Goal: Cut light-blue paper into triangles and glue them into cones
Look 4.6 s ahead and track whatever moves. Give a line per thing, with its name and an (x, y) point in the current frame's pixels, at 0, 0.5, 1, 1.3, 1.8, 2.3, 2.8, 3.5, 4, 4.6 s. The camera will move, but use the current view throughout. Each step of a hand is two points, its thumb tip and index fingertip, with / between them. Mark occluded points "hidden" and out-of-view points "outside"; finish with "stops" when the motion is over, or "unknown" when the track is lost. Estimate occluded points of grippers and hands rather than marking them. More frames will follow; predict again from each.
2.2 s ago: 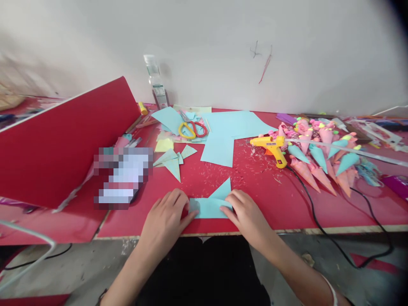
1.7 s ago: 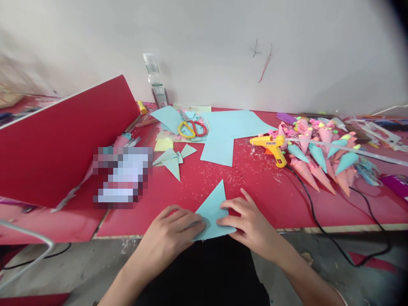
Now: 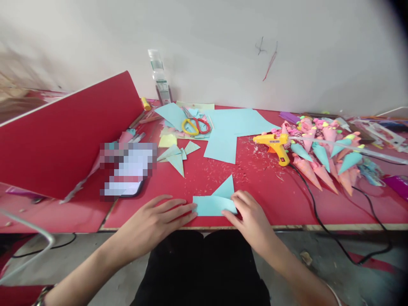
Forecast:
light-blue paper folded into a triangle: (217, 201) (217, 199) (219, 201) (219, 200) (218, 199) (223, 192) (228, 191) (226, 195) stops
left hand: (176, 221)/(198, 217) (181, 238)/(199, 217) (177, 237)/(197, 217) (178, 238)/(200, 217) (196, 237)/(207, 220) (216, 204)/(219, 192) (218, 193)/(220, 181) (219, 191)/(220, 179) (219, 191)/(221, 181) (219, 191)/(221, 176)
right hand: (225, 208)/(227, 208) (207, 236)/(200, 218) (237, 227)/(229, 217) (249, 222)/(241, 215) (228, 209)/(216, 195) (235, 179)/(227, 191) (229, 176)/(225, 174) (230, 180)/(225, 175) (231, 186)/(230, 173) (238, 191)/(230, 183)

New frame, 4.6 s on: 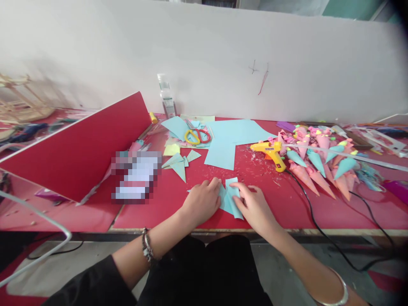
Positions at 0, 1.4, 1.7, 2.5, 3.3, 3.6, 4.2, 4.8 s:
light-blue paper folded into a triangle: (226, 202) (213, 184) (206, 185) (209, 188) (209, 188) (209, 188) (209, 188) (216, 190)
narrow light-blue paper strip: (234, 196) (240, 197) (226, 195) (222, 196) (223, 194) (222, 194) (222, 194) (201, 140)
left hand: (219, 196)/(221, 182) (235, 205)/(236, 183) (219, 203)/(224, 181) (144, 168)/(152, 169) (113, 173)/(120, 167) (118, 176)/(121, 172) (125, 181)/(125, 164) (206, 200)/(215, 199)
right hand: (236, 195)/(229, 188) (239, 206)/(230, 199) (229, 206)/(220, 202) (228, 203)/(221, 208) (229, 202)/(222, 207) (228, 200)/(221, 206) (226, 200)/(221, 206) (204, 148)/(196, 145)

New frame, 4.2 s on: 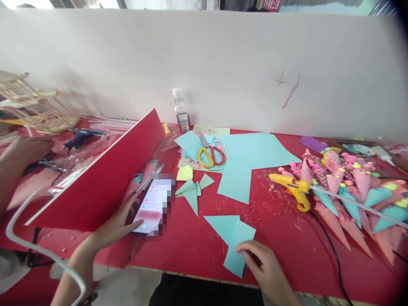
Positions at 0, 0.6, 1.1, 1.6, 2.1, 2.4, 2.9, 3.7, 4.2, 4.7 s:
light-blue paper folded into a triangle: (224, 227) (231, 232) (232, 233) (235, 233) (221, 205) (217, 207) (219, 203) (217, 202) (217, 197) (217, 197)
light-blue paper sheet folded into a triangle: (235, 184) (235, 184) (235, 184) (237, 181) (240, 205) (239, 215) (236, 228) (232, 226) (239, 228) (237, 227)
narrow light-blue paper strip: (240, 248) (220, 181) (214, 152) stops
left hand: (142, 213)/(141, 191) (222, 252)/(231, 250) (217, 243)/(224, 220) (217, 235)/(221, 212) (216, 225)/(221, 204) (230, 242)/(239, 237) (223, 248)/(233, 227) (222, 228)/(225, 209) (231, 245)/(234, 216) (233, 242)/(233, 213)
right hand: (243, 250)/(236, 254) (221, 187)/(213, 182) (224, 166)/(221, 157) (237, 197)/(232, 185) (259, 224)/(249, 215) (245, 249)/(236, 244) (243, 258)/(239, 259) (237, 225)/(242, 233) (245, 231)/(252, 243) (238, 219)/(243, 223)

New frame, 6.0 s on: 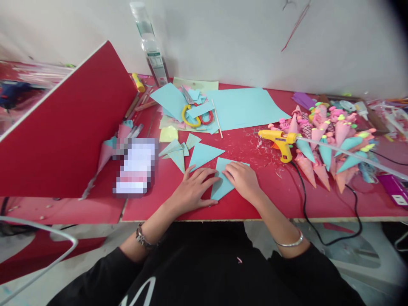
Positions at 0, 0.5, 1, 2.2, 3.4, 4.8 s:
light-blue paper sheet folded into a triangle: (223, 178) (224, 179) (224, 178) (228, 177) (229, 188) (224, 188)
left hand: (218, 202)/(221, 181) (215, 202)/(225, 187) (210, 206)/(223, 184) (210, 205)/(224, 185) (223, 224)/(229, 200) (205, 198)/(208, 190)
right hand: (224, 171)/(228, 175) (224, 171)/(227, 176) (233, 180)/(226, 175) (257, 188)/(249, 178) (226, 223)/(223, 204) (229, 191)/(234, 194)

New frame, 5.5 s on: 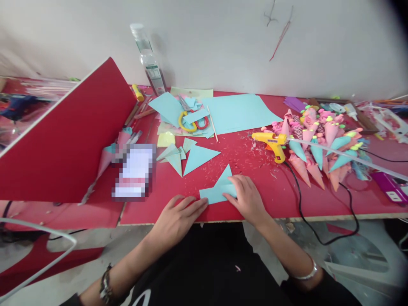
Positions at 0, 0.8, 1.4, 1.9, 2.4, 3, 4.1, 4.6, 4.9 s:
light-blue paper sheet folded into a triangle: (221, 189) (222, 190) (220, 191) (223, 188) (227, 193) (227, 195) (225, 198) (225, 197) (219, 203)
wider light-blue paper strip: hidden hidden hidden hidden hidden hidden (240, 194) (257, 193) (227, 179)
left hand: (193, 214)/(208, 205) (193, 219)/(205, 207) (201, 208)/(207, 207) (141, 167)/(138, 153) (213, 190)/(218, 180) (215, 191)/(219, 180) (214, 193)/(220, 182) (214, 189)/(222, 179) (217, 180)/(218, 181)
right hand: (226, 193)/(225, 182) (242, 213)/(234, 200) (224, 199)/(215, 189) (241, 186)/(230, 192) (236, 180)/(224, 184) (231, 179)/(228, 175) (242, 194)/(242, 177) (257, 192)/(268, 175) (228, 181)/(240, 158)

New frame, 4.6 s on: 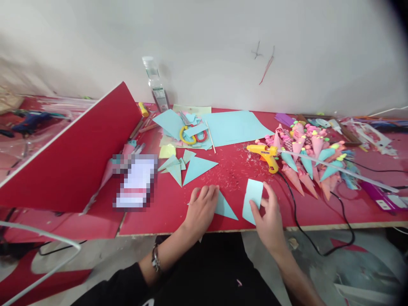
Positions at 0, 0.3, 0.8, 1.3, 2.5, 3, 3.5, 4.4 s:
light-blue paper sheet folded into a triangle: (223, 207) (217, 211) (211, 202) (210, 199) stops
wider light-blue paper strip: (252, 201) (224, 187) (178, 125) stops
left hand: (213, 199)/(220, 188) (215, 188)/(216, 190) (178, 130)/(173, 123) (201, 181)/(216, 171) (196, 212)/(202, 205) (204, 206)/(200, 202) (203, 199)/(199, 200) (193, 206)/(205, 198)
right hand: (253, 201)/(263, 184) (225, 190)/(236, 168) (220, 208)/(222, 187) (224, 202)/(217, 184) (222, 210)/(219, 214) (223, 200)/(225, 207) (224, 196)/(227, 205) (224, 196)/(227, 202)

